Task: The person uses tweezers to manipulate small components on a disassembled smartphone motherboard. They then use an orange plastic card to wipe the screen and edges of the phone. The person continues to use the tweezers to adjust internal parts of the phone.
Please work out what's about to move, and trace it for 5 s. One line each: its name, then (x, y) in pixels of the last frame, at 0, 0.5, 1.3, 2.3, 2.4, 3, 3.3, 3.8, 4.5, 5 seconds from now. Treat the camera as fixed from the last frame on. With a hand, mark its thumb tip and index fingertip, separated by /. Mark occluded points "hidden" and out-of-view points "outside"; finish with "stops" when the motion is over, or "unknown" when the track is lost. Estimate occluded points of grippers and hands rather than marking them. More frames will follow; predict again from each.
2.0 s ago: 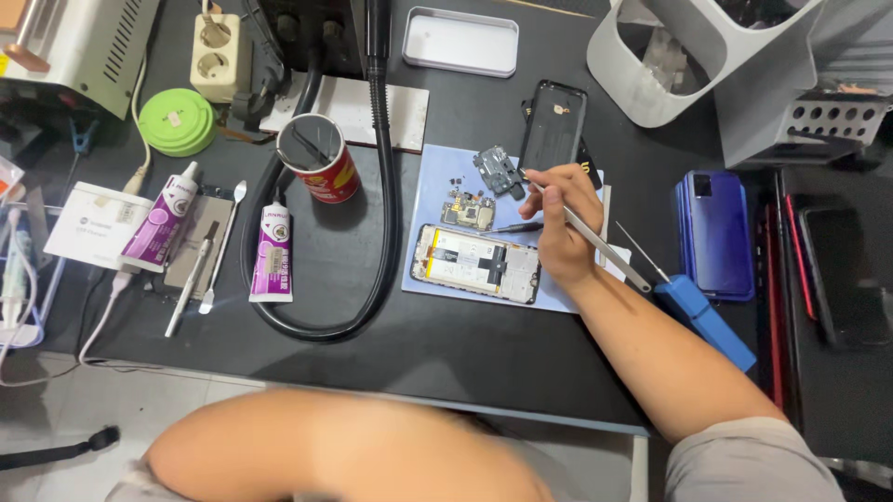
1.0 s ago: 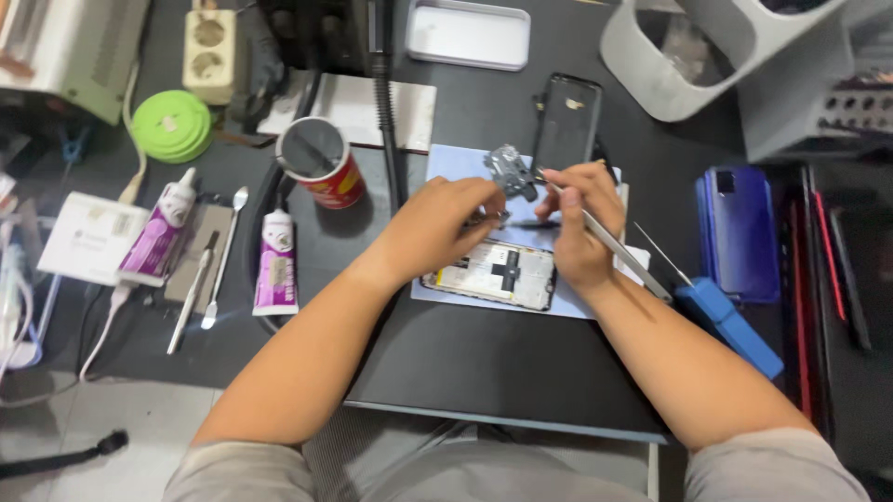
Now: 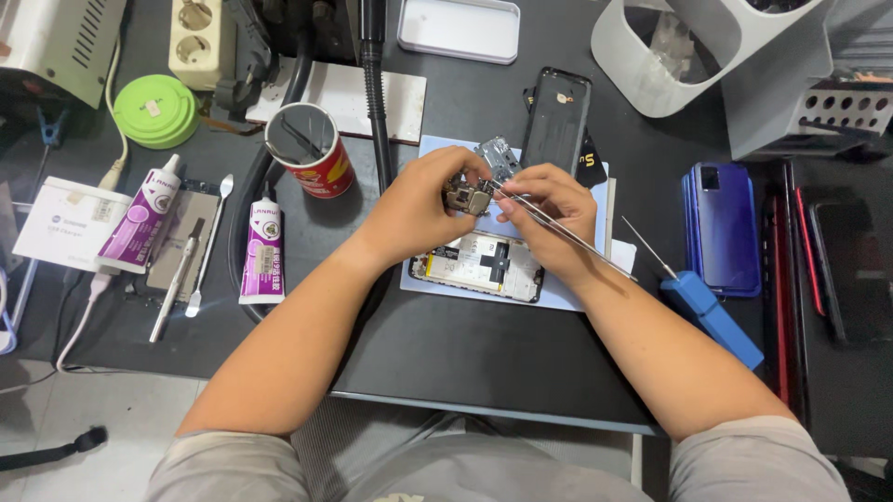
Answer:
long metal tweezers: (564, 231) (568, 217) (549, 217) (549, 208) (551, 201) (559, 199) (552, 207) (571, 186) (631, 152) (537, 80)
smartphone motherboard: (467, 198) (465, 181) (454, 186) (447, 166) (451, 167) (485, 172) (478, 180) (480, 154) (464, 94) (476, 112)
left hand: (471, 215)/(480, 179) (473, 203)/(485, 159) (463, 209)/(469, 169) (453, 187)/(459, 141) (455, 187)/(462, 133) (484, 182)/(499, 144) (477, 195)/(488, 152) (493, 177)/(486, 132) (468, 105)/(465, 69) (466, 130)/(483, 98)
right hand: (503, 204)/(502, 190) (506, 186)/(504, 177) (491, 192)/(487, 180) (505, 170)/(493, 156) (512, 162)/(500, 153) (505, 168)/(529, 174) (502, 176)/(525, 182) (535, 143)/(539, 143) (590, 110)/(600, 90) (553, 89)/(551, 83)

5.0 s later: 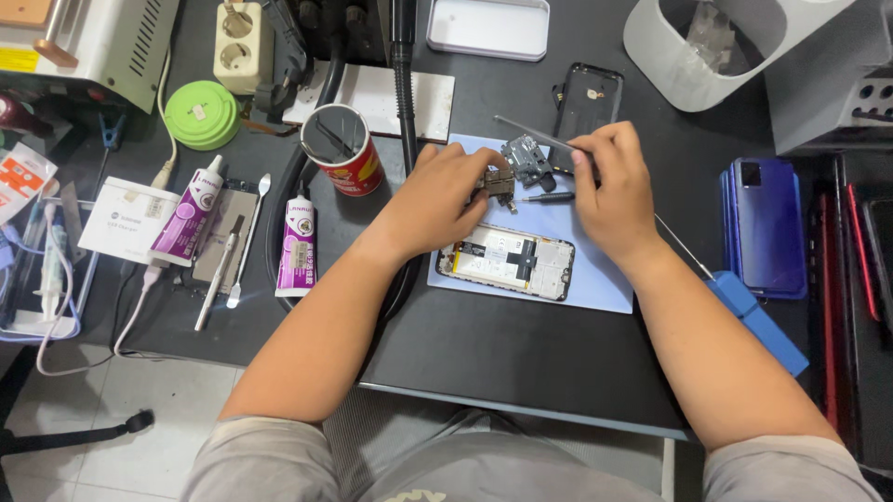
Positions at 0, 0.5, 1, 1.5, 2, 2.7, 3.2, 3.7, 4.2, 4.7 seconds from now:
long metal tweezers: (561, 145) (531, 167) (520, 166) (505, 159) (501, 150) (498, 153) (496, 147) (517, 136) (508, 137) (508, 137)
opened smartphone with battery: (507, 261) (507, 261) (507, 261) (507, 261) (507, 261) (488, 262) (493, 262) (494, 258) (507, 225) (468, 132)
left hand: (484, 198)/(503, 168) (473, 200)/(491, 171) (471, 195)/(486, 174) (469, 195)/(485, 171) (471, 195)/(485, 168) (459, 291)/(485, 206) (462, 291)/(489, 223) (464, 286)/(495, 219) (472, 226)/(477, 214) (440, 151)/(462, 129)
right hand: (577, 155)/(575, 148) (548, 172)/(545, 162) (536, 174)/(532, 164) (530, 171)/(527, 159) (529, 165)/(525, 153) (521, 171)/(520, 154) (522, 167)/(523, 150) (527, 163)/(528, 148) (532, 145)/(537, 126) (520, 165)/(531, 134)

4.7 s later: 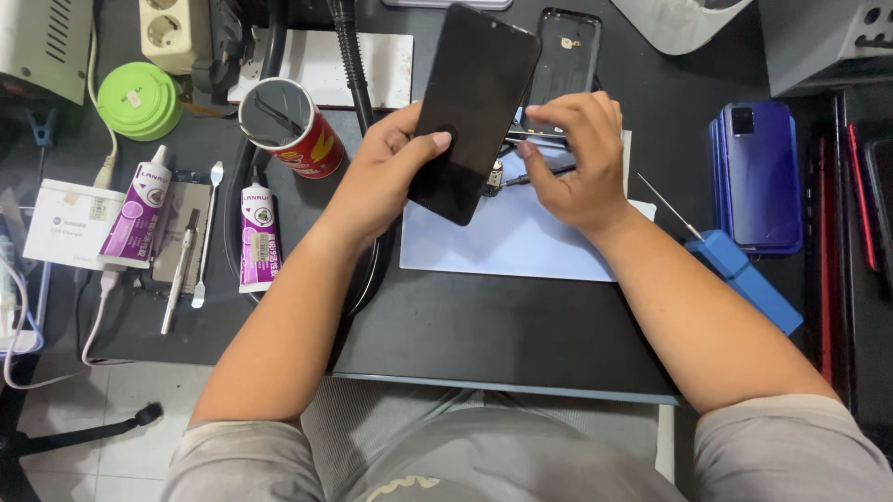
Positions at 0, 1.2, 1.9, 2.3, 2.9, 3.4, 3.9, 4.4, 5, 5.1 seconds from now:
long metal tweezers: (527, 137) (527, 137) (527, 137) (527, 137) (527, 137) (527, 137) (457, 180) (455, 179) (467, 140) (464, 142)
opened smartphone with battery: (472, 114) (441, 157) (404, 152) (429, 146) (457, 175) (436, 234) (391, 170) (395, 170) (391, 137) (389, 138)
left hand: (448, 140)/(466, 115) (429, 188)/(455, 153) (417, 201)/(386, 109) (417, 182)/(400, 113) (421, 204)/(417, 146) (401, 198)/(460, 212) (338, 140)/(424, 135) (345, 143)/(427, 134) (346, 116)/(413, 92) (344, 112)/(415, 92)
right hand: (526, 145)/(536, 115) (484, 209)/(475, 184) (458, 240)/(486, 172) (478, 229)/(520, 156) (506, 192)/(570, 119) (473, 229)/(502, 148) (483, 191)/(483, 169) (485, 179)/(482, 171) (495, 149)/(493, 138) (491, 150)/(491, 143)

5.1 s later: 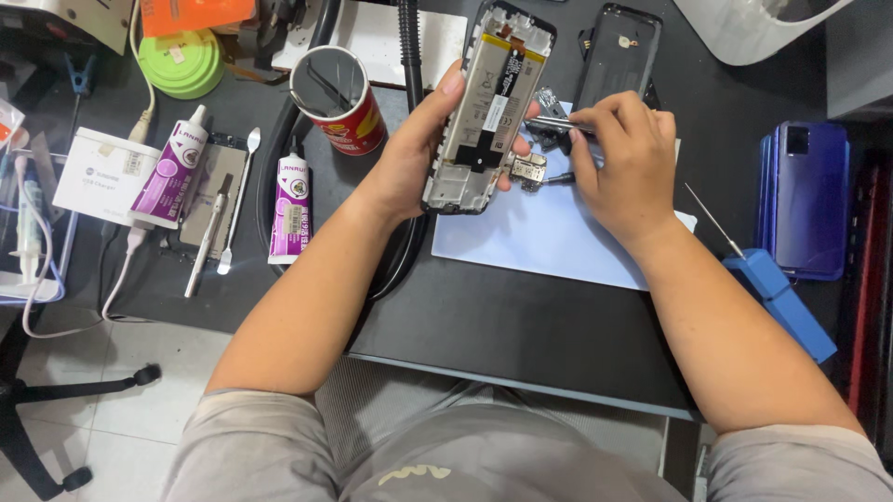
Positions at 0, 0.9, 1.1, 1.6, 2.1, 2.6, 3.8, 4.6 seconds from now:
opened smartphone with battery: (488, 109) (512, 127) (532, 130) (531, 137) (511, 150) (506, 161) (495, 194) (491, 155)
orange plastic card: (198, 13) (198, 13) (198, 13) (198, 13) (198, 13) outside (518, 96) (584, 84)
left hand: (448, 75)/(515, 64) (480, 87)/(515, 92) (519, 100)/(537, 96) (521, 112)/(489, 131) outside (199, 45)/outside (503, 101)/(496, 39) (534, 194)/(480, 70)
right hand: (573, 136)/(575, 128) (553, 162)/(580, 86) (555, 154)/(570, 93) (564, 140)/(574, 78) (543, 139)/(546, 79) (537, 150)/(539, 100) (570, 112)/(552, 107) (602, 99)/(602, 87)

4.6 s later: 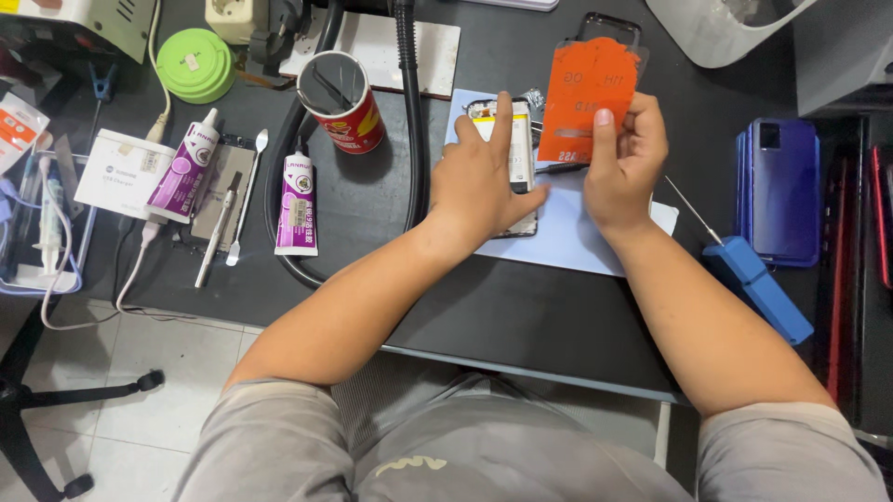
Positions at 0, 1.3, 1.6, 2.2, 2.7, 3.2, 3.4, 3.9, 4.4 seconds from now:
long metal tweezers: hidden (542, 128) (544, 127) (600, 84) (606, 130) (613, 121) (651, 123) (667, 117) (644, 189)
opened smartphone with battery: (505, 165) (471, 88) (487, 108) (483, 113) (489, 127) (493, 130) (496, 129) (513, 134) (518, 148)
orange plastic card: (587, 102) (551, 169) stops
left hand: (544, 199)/(496, 91) (466, 105)/(469, 33) (485, 127)/(480, 41) (479, 134)/(474, 48) (451, 78)/(518, 83) (458, 79)/(536, 106) (461, 78)/(537, 106) (486, 91)/(548, 75) (489, 112)/(563, 90)
right hand: (603, 115)/(603, 105) (565, 129)/(567, 124) (558, 143)/(559, 131) (611, 88)/(611, 91) (624, 93)/(624, 79) (609, 107)/(614, 51) (619, 115)/(603, 62) (639, 103)/(639, 75) (599, 163)/(609, 157)

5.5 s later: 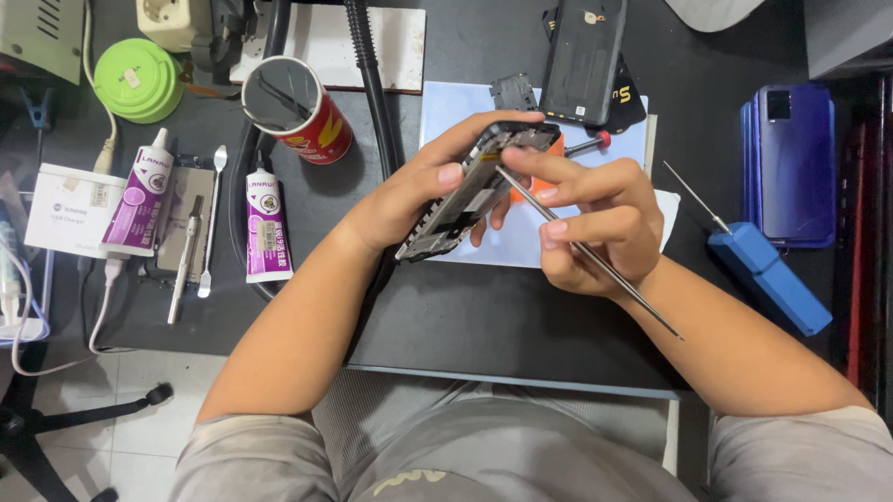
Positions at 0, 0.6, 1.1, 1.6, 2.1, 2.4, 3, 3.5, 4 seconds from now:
long metal tweezers: (587, 251) (613, 216) (619, 195) (624, 179) (605, 164) (604, 212) (598, 185) (590, 169) (573, 168)
opened smartphone with battery: (472, 192) (472, 195) (475, 196) (476, 195) (481, 199) (469, 210) (465, 216) (468, 214) (473, 214)
left hand: (457, 171)/(533, 114) (466, 182)/(523, 104) (496, 215)/(505, 109) (500, 219)/(498, 114) (503, 230)/(498, 124) (494, 231)/(484, 128) (490, 248)/(468, 133) (496, 255)/(464, 131) (500, 257)/(471, 132)
right hand: (543, 218)/(558, 220) (561, 181)/(579, 180) (562, 173)/(580, 170) (566, 168)/(581, 163) (564, 158)/(569, 158) (548, 187)/(564, 186) (549, 179)/(554, 173) (554, 178)/(562, 171) (552, 171)/(553, 166)

